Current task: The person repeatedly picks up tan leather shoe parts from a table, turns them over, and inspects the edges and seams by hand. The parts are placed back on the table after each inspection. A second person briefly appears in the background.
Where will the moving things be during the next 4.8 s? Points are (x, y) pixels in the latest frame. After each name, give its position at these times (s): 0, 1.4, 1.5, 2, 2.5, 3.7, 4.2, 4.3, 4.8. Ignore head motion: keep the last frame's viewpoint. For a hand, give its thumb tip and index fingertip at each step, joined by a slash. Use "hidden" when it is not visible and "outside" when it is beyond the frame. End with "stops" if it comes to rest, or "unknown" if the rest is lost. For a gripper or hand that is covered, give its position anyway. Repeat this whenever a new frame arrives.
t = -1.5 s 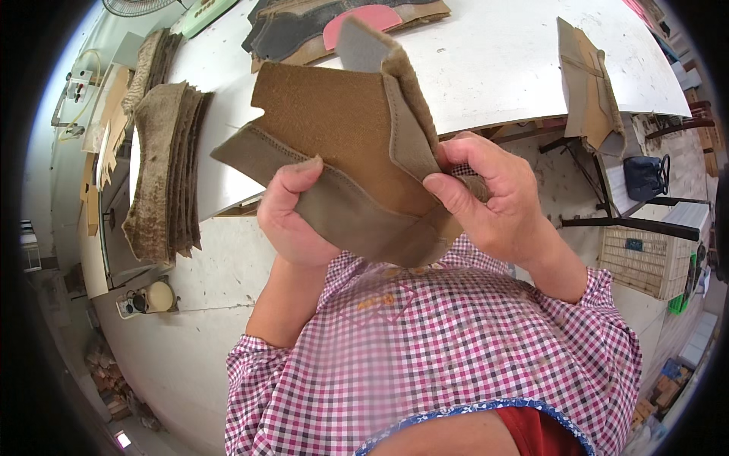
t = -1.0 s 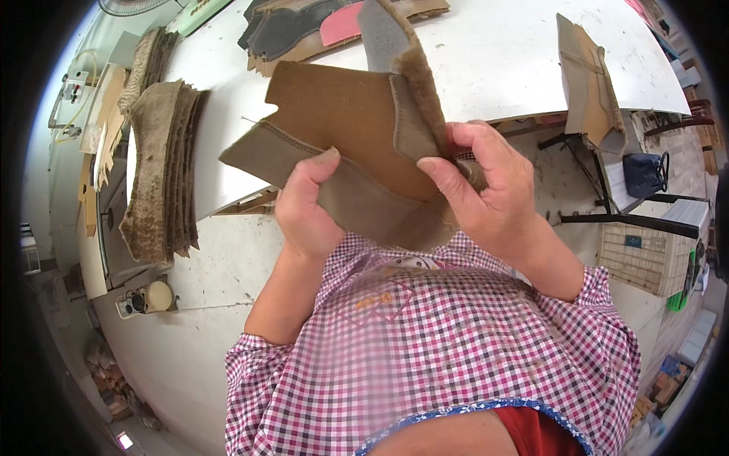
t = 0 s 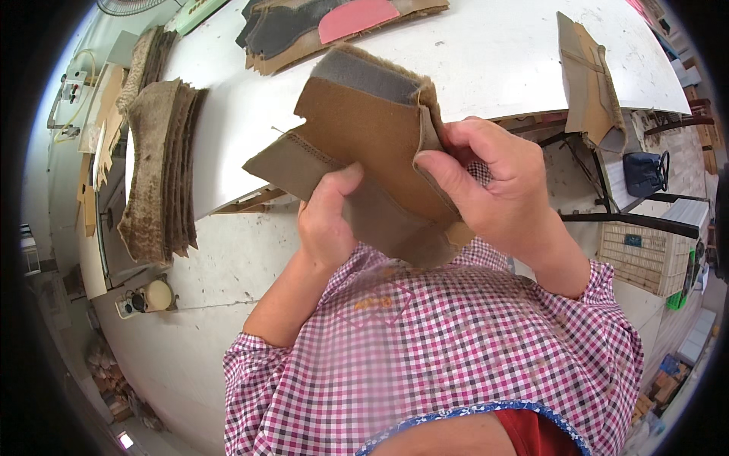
tan leather shoe upper with fur lining: (376, 165) (432, 133) (443, 123) (438, 142) (419, 148) (353, 110) (357, 105) (354, 102) (325, 107)
left hand: (346, 168)/(381, 143) (331, 120)/(381, 106) (359, 159)/(404, 134) (370, 141)/(407, 137) (421, 217)/(429, 170) (380, 192)/(389, 150) (372, 194)/(389, 154) (372, 193)/(385, 153) (358, 206)/(363, 147)
right hand: (428, 161)/(442, 149) (486, 36)/(463, 62) (499, 24)/(471, 24) (510, 36)/(488, 24) (476, 54)/(429, 74) (472, 148)/(480, 123) (454, 183)/(464, 162) (454, 184)/(466, 162) (453, 153)/(445, 112)

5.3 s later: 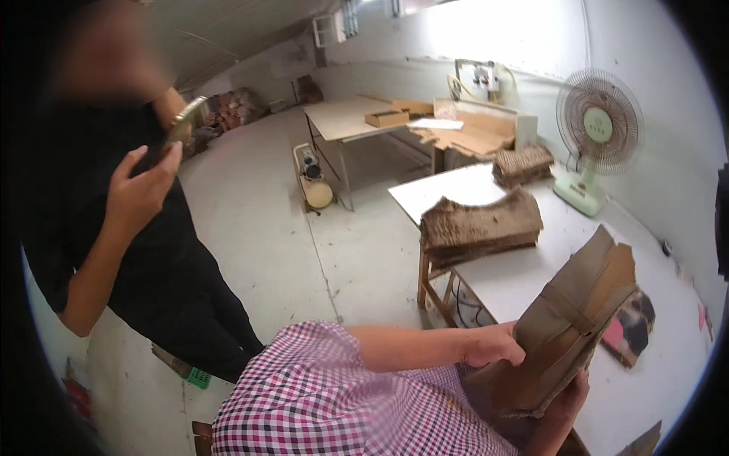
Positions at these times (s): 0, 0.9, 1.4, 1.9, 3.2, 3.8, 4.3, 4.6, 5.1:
tan leather shoe upper with fur lining: (564, 325) (553, 327) (558, 343) (541, 272) (486, 343) (483, 338) (477, 354) (526, 400) (551, 377)
left hand: (517, 365)/(557, 341) (506, 358)/(533, 330) (508, 358)/(541, 327) (523, 341)/(536, 328) (525, 325)/(513, 335) (524, 321)/(516, 340) (515, 330)/(527, 345) (514, 340)/(528, 353) (529, 370)/(531, 381)
right hand: (581, 366)/(575, 346) (600, 356)/(594, 337) (609, 367)/(604, 347) (527, 384)/(551, 351) (482, 387)/(489, 368) (494, 388)/(504, 385) (528, 383)/(525, 380) (523, 401)/(529, 390) (545, 423)/(542, 412)

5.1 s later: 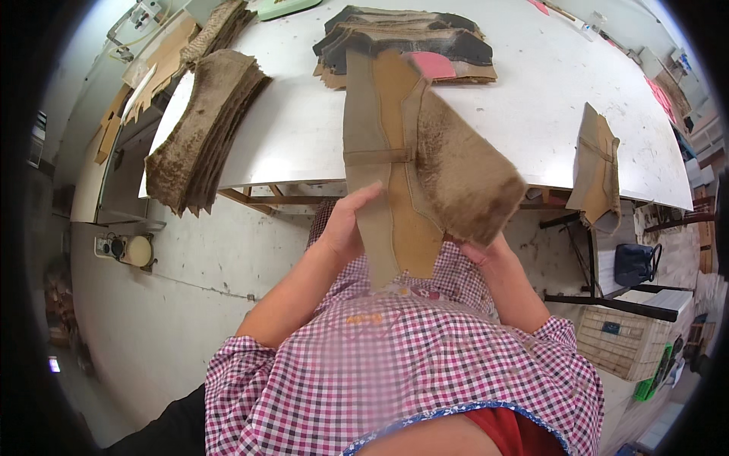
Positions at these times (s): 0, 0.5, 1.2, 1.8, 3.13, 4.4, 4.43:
tan leather shoe upper with fur lining: (412, 162) (409, 179) (408, 157) (392, 157) (384, 154) (398, 161) (400, 163)
left hand: (378, 184)/(397, 184) (374, 201)/(396, 190) (388, 227)/(413, 189) (390, 217)/(404, 184) (386, 206)/(403, 187) (419, 212)/(412, 183) (420, 212)/(412, 183)
right hand: (461, 201)/(447, 191) (478, 160)/(468, 175) (486, 140)/(481, 155) (514, 156)/(515, 144) (456, 213)/(466, 197) stops

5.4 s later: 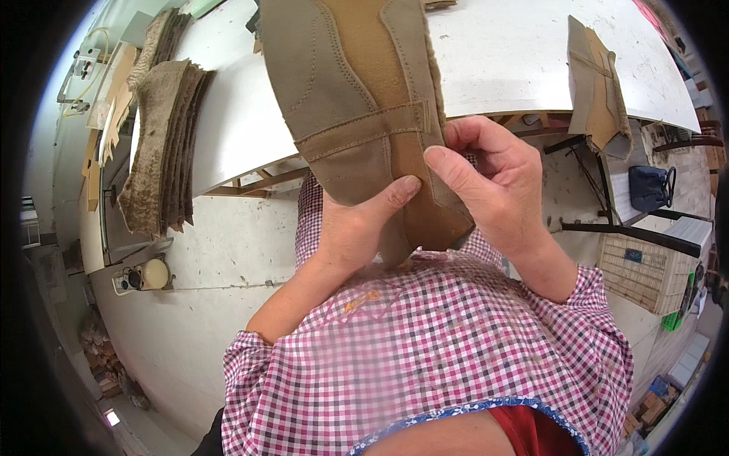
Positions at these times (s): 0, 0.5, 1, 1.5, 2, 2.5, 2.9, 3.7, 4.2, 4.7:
tan leather shoe upper with fur lining: (370, 123) (382, 125) (404, 127) (422, 114) (438, 107) (445, 111) (439, 108) (385, 92) (394, 100) (390, 113)
left hand: (410, 180)/(396, 148) (419, 191)/(402, 158) (430, 198)/(415, 165) (440, 206)/(428, 176) (444, 211)/(433, 181) (404, 194)/(416, 162) (393, 164)/(391, 134) (357, 128)/(360, 111) (383, 149)/(378, 140) (309, 116)/(301, 126)
right hand: (434, 157)/(436, 146) (441, 151)/(444, 142) (459, 130)/(467, 142) (489, 95)/(493, 120) (532, 33)/(519, 82) (553, 13)/(522, 29) (542, 34)/(520, 25) (474, 22)/(455, 45) (413, 107)/(403, 84) (407, 128)/(400, 100)

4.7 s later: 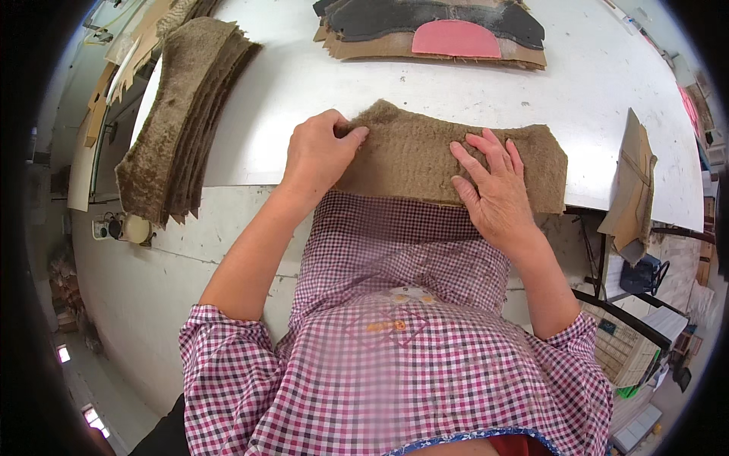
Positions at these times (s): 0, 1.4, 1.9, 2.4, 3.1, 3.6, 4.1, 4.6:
tan leather shoe upper with fur lining: (447, 160) (450, 143) (457, 140) (454, 144) (446, 144) (464, 147) (469, 144) (457, 144)
left hand: (361, 134)/(346, 140) (437, 195)/(454, 178) (440, 197)/(451, 172) (435, 191)/(432, 176) (353, 116)/(340, 121) (352, 111)/(348, 110) (471, 128)/(462, 92) (406, 110)/(386, 72)
right hand: (459, 181)/(460, 150) (469, 136)/(472, 140) (465, 159)/(468, 159) (460, 182)/(459, 177) (451, 181)/(456, 170) (440, 150)/(442, 119) (445, 153)/(463, 105) (508, 151)/(540, 121)

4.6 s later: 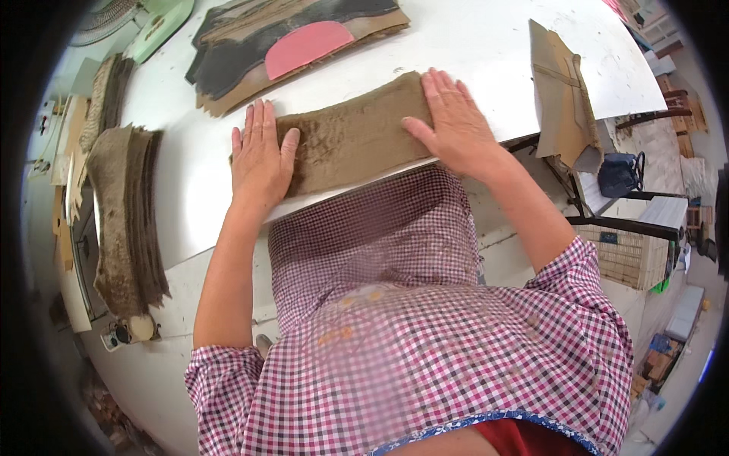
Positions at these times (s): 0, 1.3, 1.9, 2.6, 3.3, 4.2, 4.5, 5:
tan leather shoe upper with fur lining: (353, 139) (375, 163) (354, 168) (319, 147) (319, 135) (337, 154) (339, 158) (319, 150)
left hand: (294, 132)/(267, 105) (362, 159)/(383, 128) (328, 163)/(329, 139) (277, 168)/(290, 137) (287, 160)/(294, 130) (318, 157)/(321, 140) (322, 151)/(324, 140) (329, 142)/(318, 146)
right hand: (406, 122)/(429, 76) (453, 156)/(457, 141) (449, 141)/(450, 125) (403, 150)/(394, 127) (413, 134)/(394, 113) (403, 133)/(373, 132) (395, 133)/(379, 119) (362, 125)/(374, 126)

